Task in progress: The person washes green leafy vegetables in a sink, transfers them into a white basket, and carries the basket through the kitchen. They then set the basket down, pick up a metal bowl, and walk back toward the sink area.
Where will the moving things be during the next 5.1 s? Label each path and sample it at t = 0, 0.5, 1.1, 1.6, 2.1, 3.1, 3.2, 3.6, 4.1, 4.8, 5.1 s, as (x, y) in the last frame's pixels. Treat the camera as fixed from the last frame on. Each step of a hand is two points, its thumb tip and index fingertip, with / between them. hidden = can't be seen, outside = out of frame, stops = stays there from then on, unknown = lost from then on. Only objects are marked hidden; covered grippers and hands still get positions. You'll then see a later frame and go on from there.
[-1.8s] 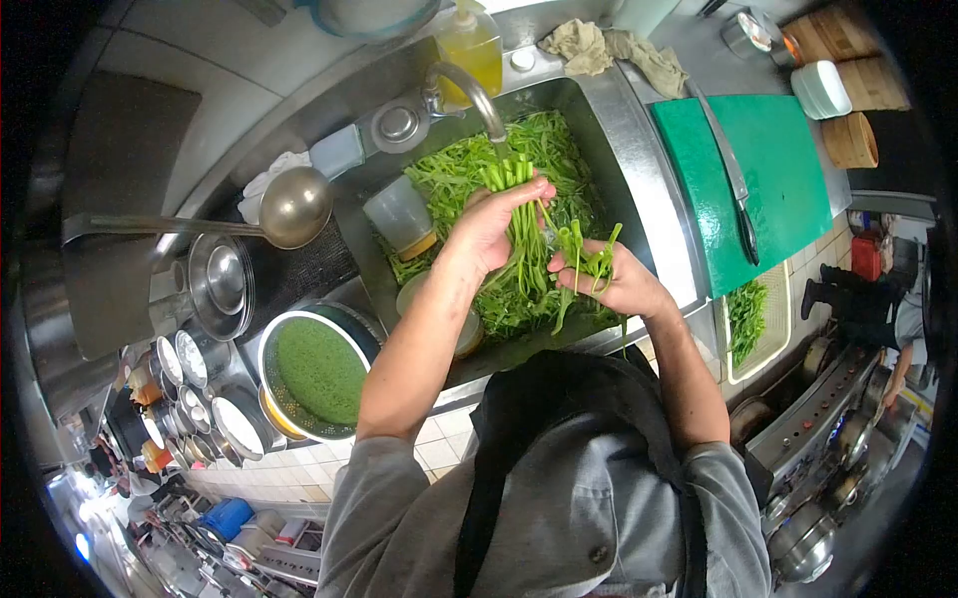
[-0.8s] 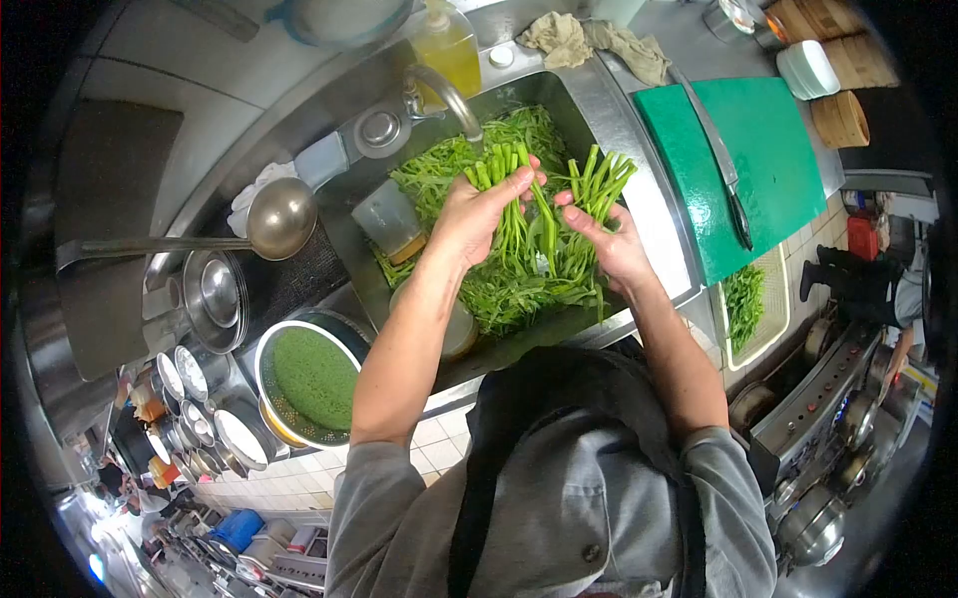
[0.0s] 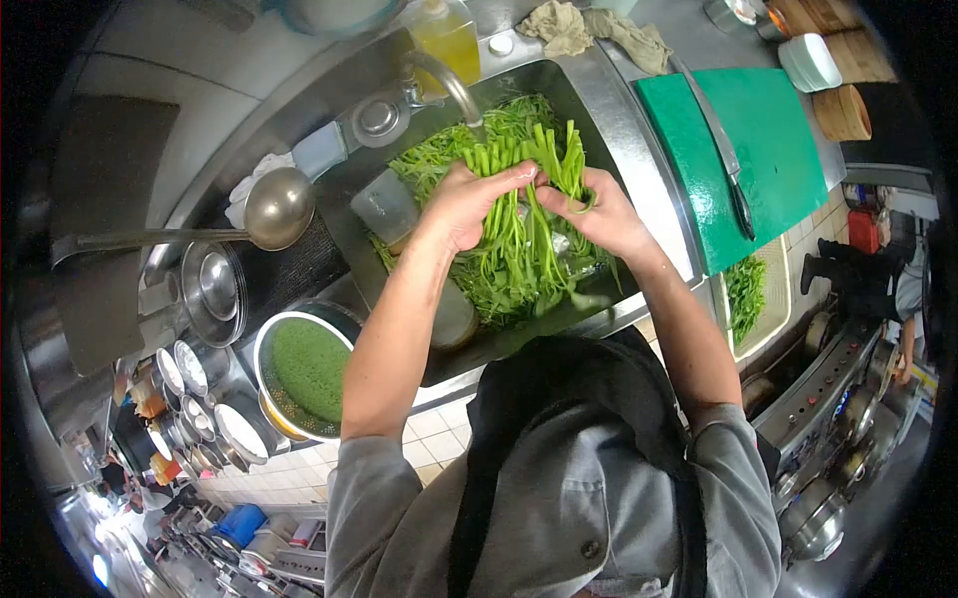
bunch of leafy green stalks: (509, 209) (507, 218) (503, 216) (501, 202) (433, 200) (499, 219) (505, 230) (478, 234) (493, 204) (464, 201) (529, 226)
small bunch of leafy green stalks: (567, 187) (554, 188) (565, 208) (594, 196) (641, 195) (560, 175) (568, 172) (596, 178) (576, 196) (609, 189) (589, 195)
left hand: (531, 164)/(530, 155) (526, 178)/(518, 175) (543, 175)/(536, 166) (510, 150)/(507, 144) (438, 140)/(439, 136) (522, 180)/(516, 162) (527, 197)/(520, 173) (499, 195)/(493, 189) (505, 152)/(505, 145) (465, 139)/(466, 140) (570, 190)/(561, 166)
right hand: (541, 191)/(536, 178) (532, 199)/(525, 184) (540, 216)/(531, 205) (571, 175)/(559, 177) (644, 158)/(627, 159) (525, 189)/(525, 188) (536, 185)/(535, 187) (574, 176)/(567, 178) (546, 195)/(536, 187) (593, 175)/(576, 168) (560, 199)/(551, 188)

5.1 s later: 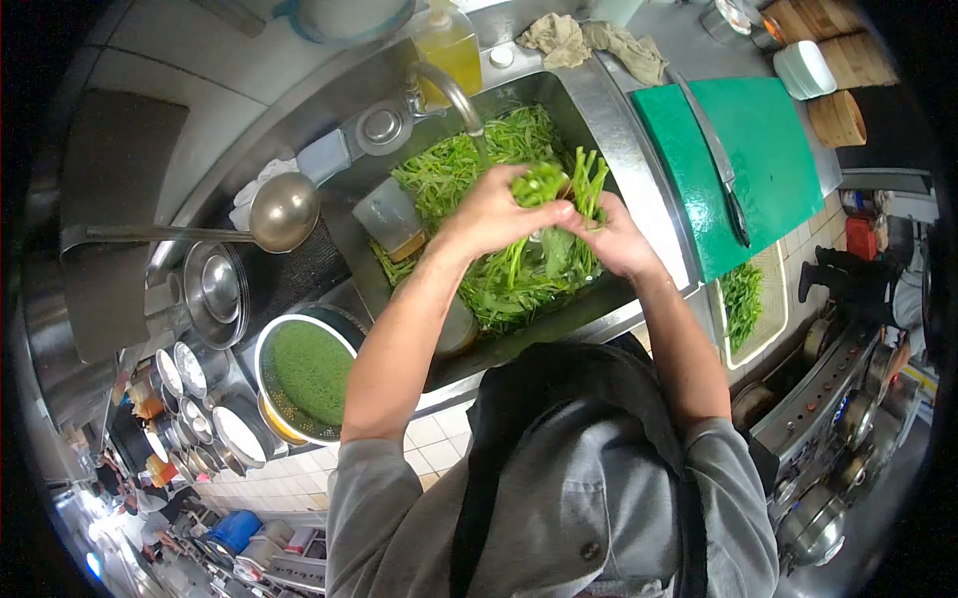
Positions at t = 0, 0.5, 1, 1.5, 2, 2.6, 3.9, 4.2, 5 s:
bunch of leafy green stalks: (527, 232) (510, 219) (525, 227) (523, 233) (512, 217) (529, 232) (489, 202) (522, 215) (481, 204)
small bunch of leafy green stalks: (585, 202) (578, 215) (573, 209) (576, 202) (576, 202) (572, 208) (604, 226) (615, 205) hidden
left hand: (566, 197)/(558, 174) (526, 183)/(516, 168) (552, 187)/(538, 180) (551, 197)/(540, 187) (527, 167)/(523, 165) (553, 187)/(547, 177) (484, 146)/(490, 148) (547, 183)/(542, 170) (485, 161)/(484, 154)
right hand: (557, 206)/(549, 196) (560, 217)/(550, 211) (555, 217)/(545, 209) (563, 206)/(552, 194) (565, 206)/(551, 197) (557, 209)/(546, 196) (584, 230)/(579, 228) (594, 199)/(585, 203) (589, 211)/(582, 201)

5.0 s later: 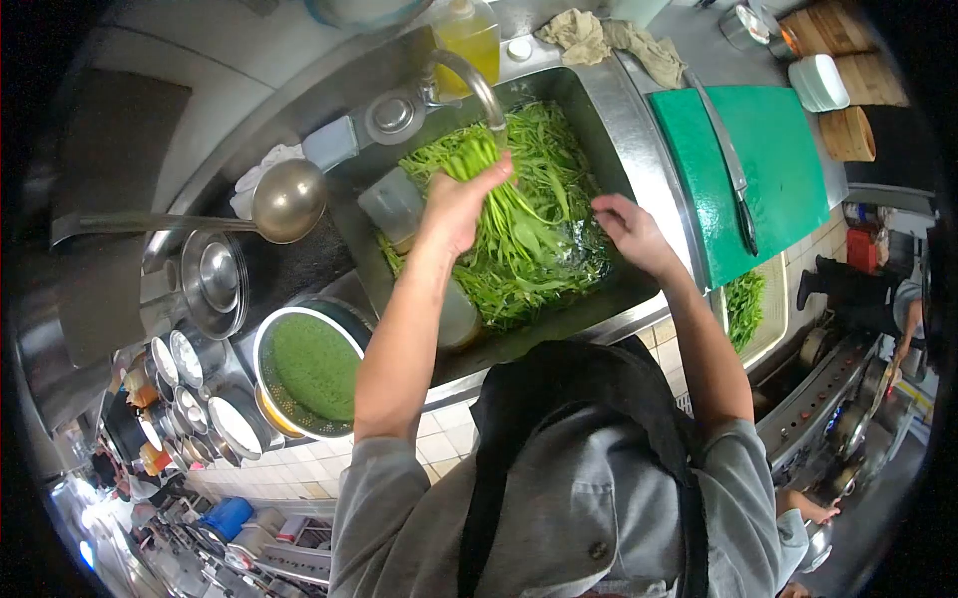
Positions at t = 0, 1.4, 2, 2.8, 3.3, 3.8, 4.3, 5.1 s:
bunch of leafy green stalks: (497, 202) (454, 306) (466, 247) (565, 219) (537, 240) (544, 265) (531, 289) (499, 303)
large knife with black handle: (733, 164) (733, 164) (733, 164) (733, 164) (733, 164) (727, 154) (628, 193) (558, 261)
left hand: (504, 157)/(501, 149) (464, 298)/(459, 296) (457, 200)/(455, 193) (614, 207)/(576, 178) (557, 242)/(541, 228) (566, 254)/(544, 254) (546, 272)/(523, 276) (521, 252)/(508, 253)
right hand: (604, 214)/(596, 202) (447, 106)/(450, 119) (473, 299)/(466, 230) (562, 267)/(550, 232) (708, 213)/(712, 180) (740, 205)/(743, 178) (683, 266)/(680, 242) (619, 283)/(612, 268)

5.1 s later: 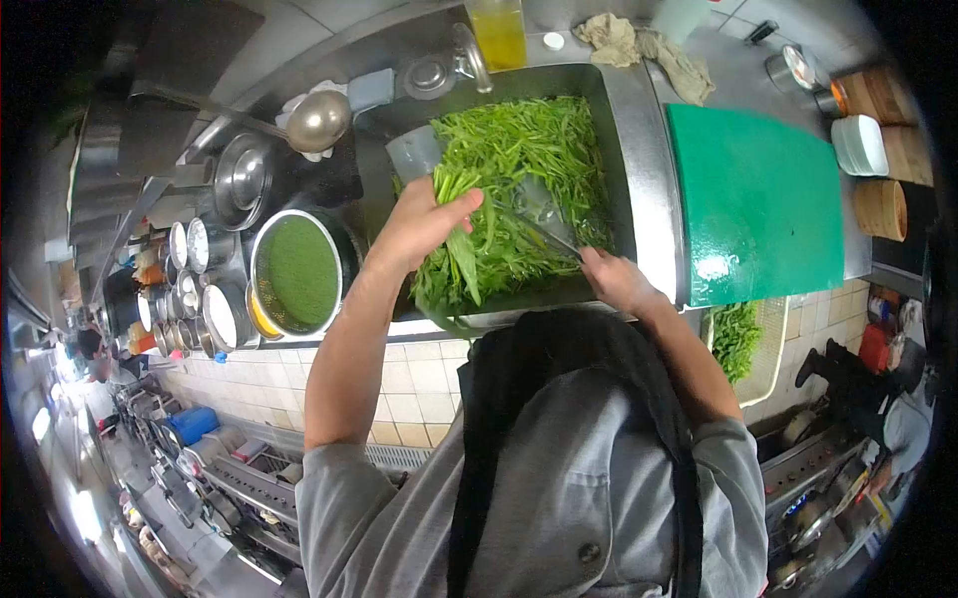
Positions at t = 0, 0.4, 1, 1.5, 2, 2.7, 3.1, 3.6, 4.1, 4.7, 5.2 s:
bunch of leafy green stalks: (454, 232) (447, 236) (421, 243) (454, 199) (601, 200) (810, 416) (828, 385) (842, 349) (816, 345) (760, 302) (745, 298)
large knife with black handle: (539, 232) (624, 203) (729, 186) (735, 214) stops
left hand: (481, 190)/(474, 194) (452, 207)/(446, 186) (391, 200)/(400, 200) (454, 157)/(451, 158) (597, 144)/(593, 155) (841, 424)/(836, 411) (843, 381)/(845, 374) (855, 345)/(855, 338) (821, 356)/(822, 341) (759, 326)/(772, 296) (744, 307)/(763, 284)
right hand: (591, 267)/(588, 252) (664, 255)/(664, 242) (742, 242)/(744, 220) (705, 330)/(706, 313) (677, 414)/(681, 404) (690, 464)/(692, 458) (690, 457)/(689, 451) (724, 444)/(724, 441) (732, 411)/(733, 415) (735, 399)/(739, 401) (737, 400)/(741, 401)

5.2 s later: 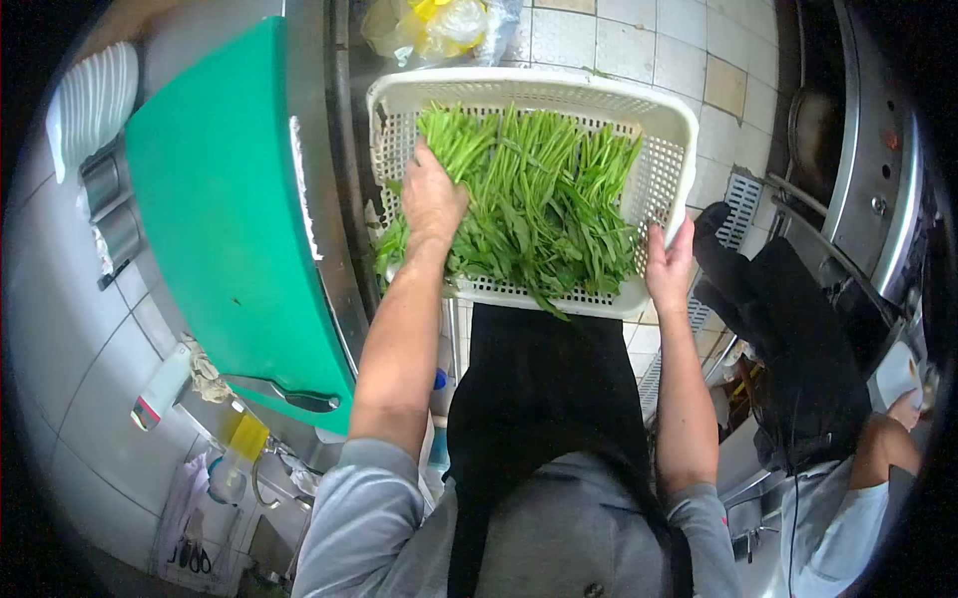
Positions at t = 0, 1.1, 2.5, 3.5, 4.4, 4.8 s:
thick bunch of leafy green stalks: (599, 202) (625, 195) (627, 198) (622, 214) (612, 202) (585, 199)
left hand: (460, 183)/(415, 134) (641, 224)/(613, 176) (588, 164)/(563, 133) (602, 190)/(581, 155) (573, 193)/(564, 164) (584, 170)/(581, 164)
right hand: (655, 225)/(672, 202) (656, 224)/(672, 201) (586, 215)/(584, 194) (660, 236)/(684, 209) (621, 210)/(647, 180) (610, 206)/(613, 189)

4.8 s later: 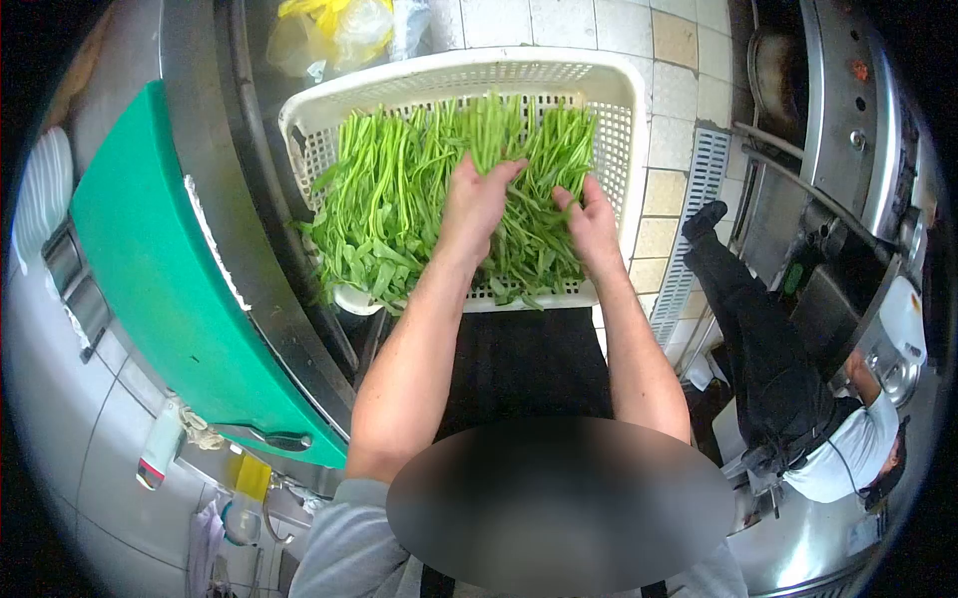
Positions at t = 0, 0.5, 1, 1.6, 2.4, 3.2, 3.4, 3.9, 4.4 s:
thick bunch of leafy green stalks: (524, 187) (503, 188) (461, 216) (463, 215) (560, 201) (653, 239) (676, 254) (681, 278) (686, 283)
left hand: (517, 156)/(516, 148) (537, 172)/(504, 156) (458, 192)/(459, 170) (468, 187)/(468, 164) (452, 135)/(491, 143) (573, 179)/(595, 158) (556, 197)/(556, 204) (525, 162)/(498, 133) (573, 196)/(573, 166)
right hand: (557, 188)/(559, 169) (558, 201)/(556, 170) (549, 142)/(562, 126) (540, 159)/(544, 137) (523, 204)/(539, 171) (648, 231)/(665, 174) (686, 246)/(694, 180) (704, 279)/(701, 212) (698, 284)/(700, 227)

